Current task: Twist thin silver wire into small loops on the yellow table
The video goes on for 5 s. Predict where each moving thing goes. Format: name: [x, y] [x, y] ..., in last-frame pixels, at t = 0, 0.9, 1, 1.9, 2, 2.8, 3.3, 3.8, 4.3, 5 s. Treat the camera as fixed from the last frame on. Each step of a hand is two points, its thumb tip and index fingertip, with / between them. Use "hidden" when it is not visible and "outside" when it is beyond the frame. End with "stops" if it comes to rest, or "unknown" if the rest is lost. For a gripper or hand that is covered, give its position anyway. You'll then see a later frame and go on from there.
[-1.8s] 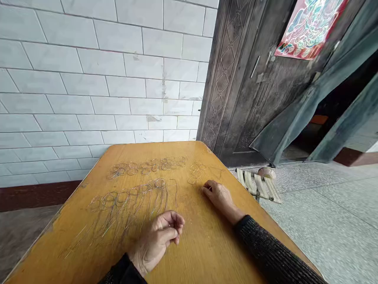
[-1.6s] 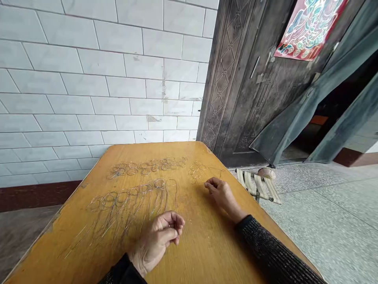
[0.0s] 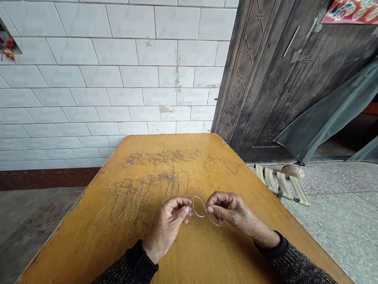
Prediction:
thin silver wire: [202, 208] [200, 211] [201, 212] [201, 200] [201, 200] [199, 204] [211, 182] [203, 196] [194, 207] [196, 203]
thin silver wire: [206, 211] [204, 213] [205, 214] [200, 212] [200, 213] [201, 220] [209, 252] stops
left hand: [190, 206]/[191, 206] [187, 207]/[189, 202] [188, 208]/[191, 202] [187, 211]/[191, 203] [187, 211]/[193, 203] [189, 215]/[196, 209] [197, 224]/[205, 225] [197, 215]/[200, 215] [187, 203]/[189, 202] [181, 203]/[184, 199]
right hand: [207, 209]/[211, 214] [204, 210]/[211, 213] [204, 210]/[211, 214] [211, 198]/[216, 205] [210, 199]/[216, 205] [206, 205]/[208, 212] [218, 186]/[221, 193] [208, 195]/[212, 202] [194, 201]/[196, 208] [206, 187]/[206, 194]

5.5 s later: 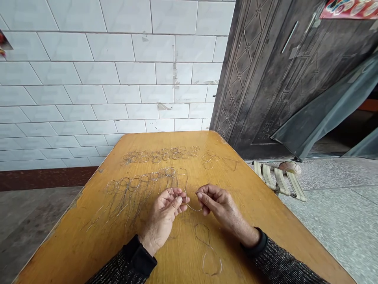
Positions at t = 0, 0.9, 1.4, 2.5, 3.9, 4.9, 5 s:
thin silver wire: [194, 209] [188, 201] [187, 199] [185, 196] [184, 197] [182, 206] [182, 206]
left hand: [183, 196]/[181, 194] [178, 194]/[175, 191] [175, 192]/[173, 190] [177, 192]/[174, 191] [179, 193]/[175, 191] [181, 195]/[185, 198] [181, 195]/[184, 199]
right hand: [197, 193]/[199, 200] [203, 192]/[205, 192] [202, 192]/[199, 193] [203, 196]/[196, 197] [197, 195]/[192, 190] [196, 205]/[191, 205] [197, 204]/[190, 202]

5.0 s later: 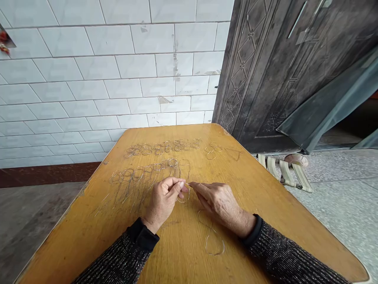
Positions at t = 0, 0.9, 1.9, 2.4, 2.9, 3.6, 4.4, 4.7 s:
thin silver wire: [185, 192] [191, 191] [193, 191] [190, 187] [190, 187] [188, 186] [189, 184] [187, 182]
left hand: [183, 182]/[187, 186] [192, 191]/[188, 178] [195, 200]/[194, 185] [192, 195]/[190, 181] [191, 195]/[189, 181] [189, 192]/[186, 180] [187, 191]/[187, 179] [182, 186]/[181, 176]
right hand: [199, 191]/[193, 190] [201, 187]/[196, 186] [199, 189]/[196, 190] [199, 186]/[197, 190] [200, 187]/[193, 185] [203, 189]/[192, 186] [204, 185]/[197, 187] [206, 189]/[199, 193]

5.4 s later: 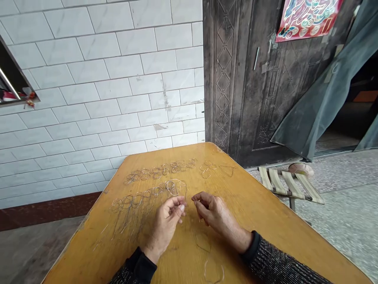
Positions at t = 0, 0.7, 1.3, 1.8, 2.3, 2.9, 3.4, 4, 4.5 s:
thin silver wire: [179, 192] [171, 193] [187, 204] [187, 209] [186, 204] [196, 201] [200, 197] [201, 199] [204, 196]
left hand: [184, 204]/[184, 200] [172, 196]/[170, 199] [192, 218]/[191, 224] [192, 212]/[193, 223] [190, 207]/[191, 220] [194, 220]/[196, 225] [199, 235]/[198, 230] [199, 234]/[194, 233] [201, 231]/[196, 233]
right hand: [196, 202]/[192, 205] [183, 225]/[184, 231] [193, 200]/[194, 211] [190, 206]/[194, 216] [190, 203]/[196, 214] [199, 192]/[206, 202] [203, 189]/[209, 197] [204, 189]/[211, 198] [208, 185]/[214, 193]

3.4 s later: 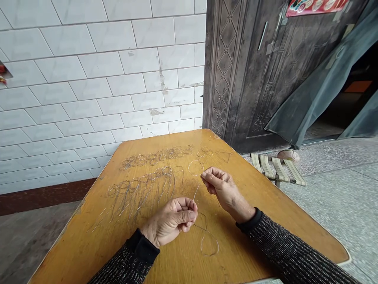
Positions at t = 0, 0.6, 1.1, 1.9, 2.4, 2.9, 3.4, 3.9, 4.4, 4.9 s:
thin silver wire: [198, 181] [199, 183] [202, 181] [200, 182] [188, 185] [183, 184] [182, 180] [181, 176] stops
left hand: [197, 216]/[195, 212] [197, 216]/[192, 215] [198, 213]/[193, 215] [196, 208]/[195, 214] [184, 199]/[184, 203] [186, 203]/[190, 206] [186, 204]/[187, 210] [183, 198]/[186, 199] [187, 202]/[190, 200] outside
right hand: [201, 173]/[206, 182] [202, 174]/[208, 182] [205, 170]/[211, 177] [204, 170]/[210, 178] [186, 182]/[192, 190] [183, 180]/[185, 183] [184, 178]/[184, 184] [204, 215]/[204, 218] [206, 213]/[204, 215] [214, 234]/[216, 229]

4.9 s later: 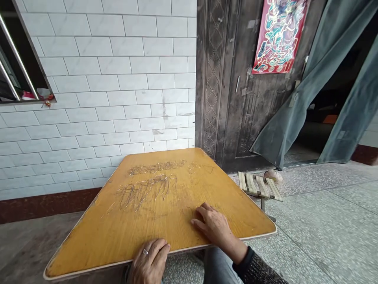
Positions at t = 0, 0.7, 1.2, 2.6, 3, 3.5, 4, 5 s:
thin silver wire: [193, 217] [193, 217] [193, 217] [193, 217] [179, 184] [177, 194] [175, 195] [173, 192]
left hand: [161, 258]/[171, 250] [161, 258]/[171, 249] [162, 259]/[171, 248] [167, 256]/[174, 251] [174, 187]/[177, 189] [170, 187]/[174, 189] [166, 186]/[170, 189] [163, 183]/[162, 183]
right hand: [195, 221]/[198, 220] [198, 217]/[198, 221] [197, 217]/[198, 221] [198, 218]/[198, 222] [180, 175]/[185, 181] [176, 190]/[178, 194] [178, 188]/[177, 190] [180, 185]/[183, 186]

